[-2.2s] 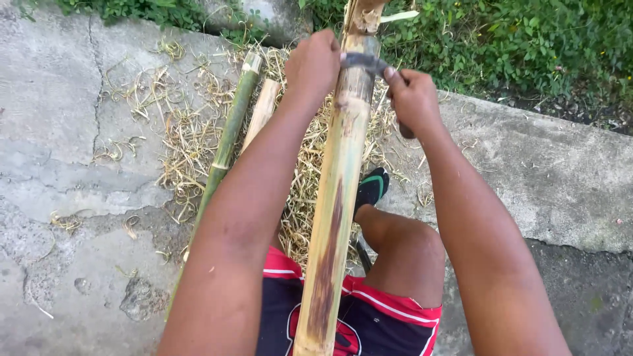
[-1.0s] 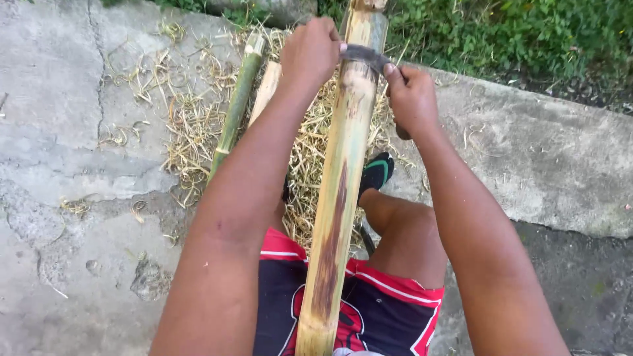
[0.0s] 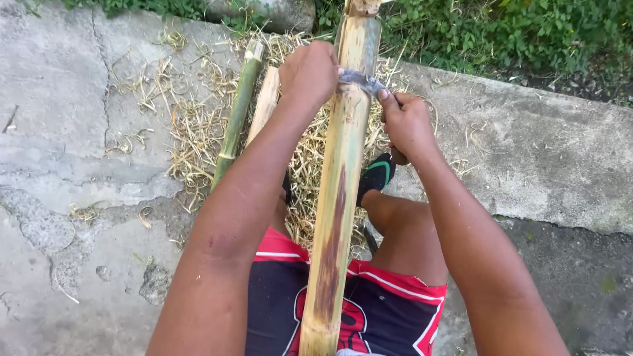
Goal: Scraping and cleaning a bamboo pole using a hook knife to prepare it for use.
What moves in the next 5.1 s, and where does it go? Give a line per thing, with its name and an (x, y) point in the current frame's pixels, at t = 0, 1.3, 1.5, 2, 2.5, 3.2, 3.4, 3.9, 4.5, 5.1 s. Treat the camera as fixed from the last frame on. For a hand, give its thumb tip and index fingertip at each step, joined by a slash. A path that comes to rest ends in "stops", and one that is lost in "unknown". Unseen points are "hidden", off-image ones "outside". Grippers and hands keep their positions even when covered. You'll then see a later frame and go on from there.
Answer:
thick pale bamboo pole: (339, 181) (339, 181) (339, 181) (339, 181) (339, 181) (339, 181) (339, 181) (339, 181) (338, 210) (345, 207)
curved hook knife: (378, 90) (384, 44) (384, 53) (376, 131) (390, 52) (398, 54) (394, 74) (386, 162) (426, 173) (400, 90)
left hand: (332, 64)/(331, 73) (346, 23)/(335, 33) (346, 31)/(335, 38) (338, 118)/(319, 126) (358, 29)/(343, 39) (364, 29)/(348, 33) (364, 51)/(343, 53) (353, 157)/(341, 124) (356, 238)/(339, 207) (335, 120)/(325, 97)
right hand: (382, 92)/(384, 119) (389, 44)/(390, 66) (388, 55)/(388, 77) (379, 131)/(382, 154) (394, 54)/(391, 74) (400, 55)/(397, 78) (395, 79)/(390, 98) (389, 173)/(384, 191) (436, 182)/(409, 192) (408, 96)/(402, 118)

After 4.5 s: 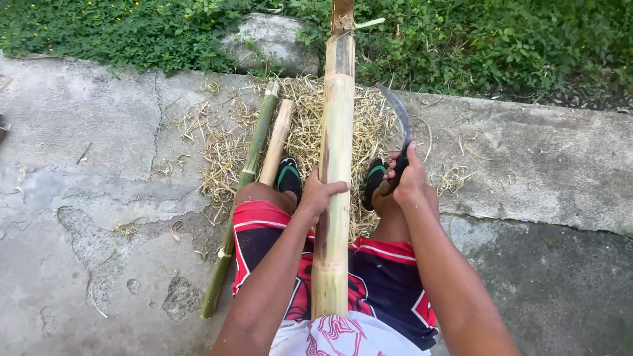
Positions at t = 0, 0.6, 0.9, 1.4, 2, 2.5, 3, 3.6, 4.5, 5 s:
curved hook knife: (407, 136) (372, 69) (363, 41) (355, 41) (357, 46) (358, 97) (361, 51) (361, 63) (363, 41) (359, 77)
left hand: (347, 186)/(334, 168) (320, 86)/(313, 74) (331, 33)/(332, 43) (323, 35)/(323, 41) (327, 42)/(325, 48) (327, 92)/(320, 100) (331, 43)/(324, 48) (332, 55)/(324, 61) (330, 36)/(323, 43) (325, 73)/(318, 82)
right hand: (416, 142)/(396, 156) (378, 71)/(378, 91) (366, 43)/(371, 63) (355, 40)/(369, 57) (355, 47)/(367, 64) (358, 93)/(367, 112) (365, 53)/(374, 70) (364, 64)/(370, 81) (365, 39)/(373, 55) (361, 77)/(369, 97)

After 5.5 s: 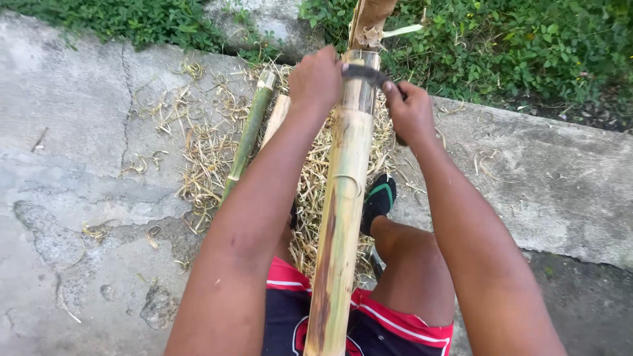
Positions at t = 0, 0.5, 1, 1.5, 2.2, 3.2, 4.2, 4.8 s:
thick pale bamboo pole: (342, 213) (342, 213) (342, 213) (342, 213) (342, 213) (340, 235) (340, 225) (340, 225)
curved hook knife: (383, 81) (381, 69) (377, 113) (385, 82) (383, 90) (419, 191) (411, 98) (388, 67)
left hand: (345, 59)/(333, 71) (347, 50)/(331, 50) (337, 102)/(322, 105) (345, 63)/(333, 68) (345, 72)/(330, 75) (359, 249)/(338, 219) (438, 299)/(439, 235) (350, 49)/(340, 47)
right hand: (386, 87)/(387, 106) (384, 71)/(385, 88) (381, 119)/(382, 134) (388, 86)/(390, 105) (387, 93)/(389, 110) (425, 203)/(405, 215) (422, 112)/(410, 126) (391, 68)/(398, 89)

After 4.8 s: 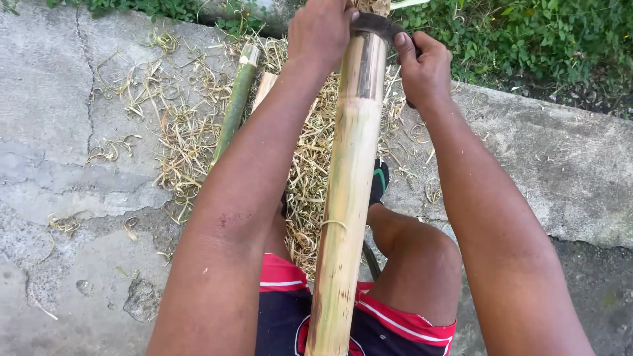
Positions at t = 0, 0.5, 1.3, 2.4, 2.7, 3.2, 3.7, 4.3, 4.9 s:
curved hook knife: (396, 33) (391, 48) (385, 106) (392, 39) (389, 54) (383, 143) (385, 51) (378, 66) (380, 82)
left hand: (355, 10)/(342, 7) (355, 24)/(345, 23) (339, 83)/(330, 84) (350, 19)/(339, 23) (352, 34)/(340, 39) (341, 132)/(329, 137) (343, 37)/(335, 45) (339, 52)/(329, 62) (339, 72)/(327, 82)
right hand: (398, 33)/(404, 58) (396, 52)/(395, 75) (390, 108)/(392, 134) (397, 40)/(402, 68) (393, 57)/(397, 82) (386, 146)/(393, 169) (388, 53)/(397, 77) (383, 69)/(390, 89) (383, 85)/(390, 108)

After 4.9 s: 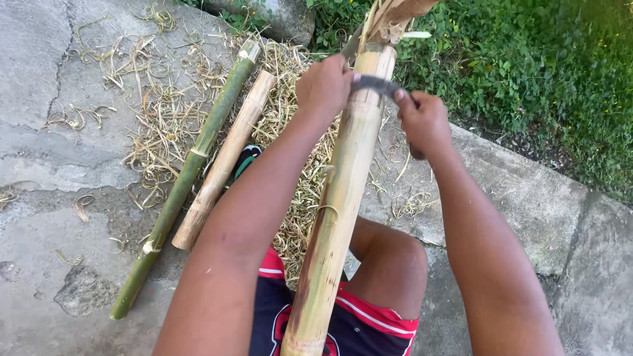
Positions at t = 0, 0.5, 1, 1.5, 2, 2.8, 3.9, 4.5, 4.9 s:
curved hook knife: (395, 91) (396, 69) (379, 142) (404, 64) (398, 83) (410, 70) (404, 90) stops
left hand: (359, 75)/(345, 82) (362, 52)/(350, 58) (332, 123)/(323, 133) (371, 42)/(356, 47) (366, 61)/(351, 63) (392, 39)/(376, 35) (384, 65)/(370, 54) (387, 65)/(370, 59) (372, 61)/(366, 58)
right hand: (398, 94)/(399, 116) (400, 71)/(407, 94) (384, 139)/(391, 165) (409, 67)/(408, 92) (401, 86)/(400, 105) (412, 72)/(403, 92) (402, 94)/(391, 111) stops

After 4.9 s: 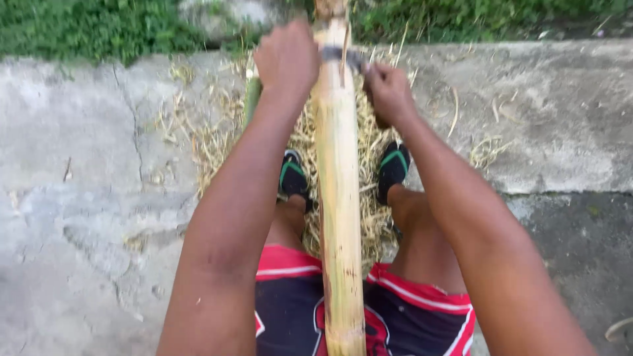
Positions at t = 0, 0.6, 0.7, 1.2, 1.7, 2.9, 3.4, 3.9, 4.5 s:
curved hook knife: (361, 64) (358, 56) (359, 98) (353, 80) (354, 74) (357, 60) (358, 82) (353, 155) (354, 189)
left hand: (308, 55)/(302, 54) (308, 40)/(294, 40) (306, 77)/(300, 79) (307, 69)/(297, 81) (313, 63)/(296, 72) (311, 53)/(299, 60) (309, 74)/(303, 83) (300, 153)/(296, 160) (306, 176)/(303, 183)
right hand: (362, 67)/(364, 93) (362, 69)/(367, 93) (364, 100)/(367, 124) (356, 82)/(360, 101) (358, 78)/(358, 97) (359, 60)/(371, 83) (361, 83)/(374, 105) (356, 155)/(375, 167) (353, 178)/(372, 188)

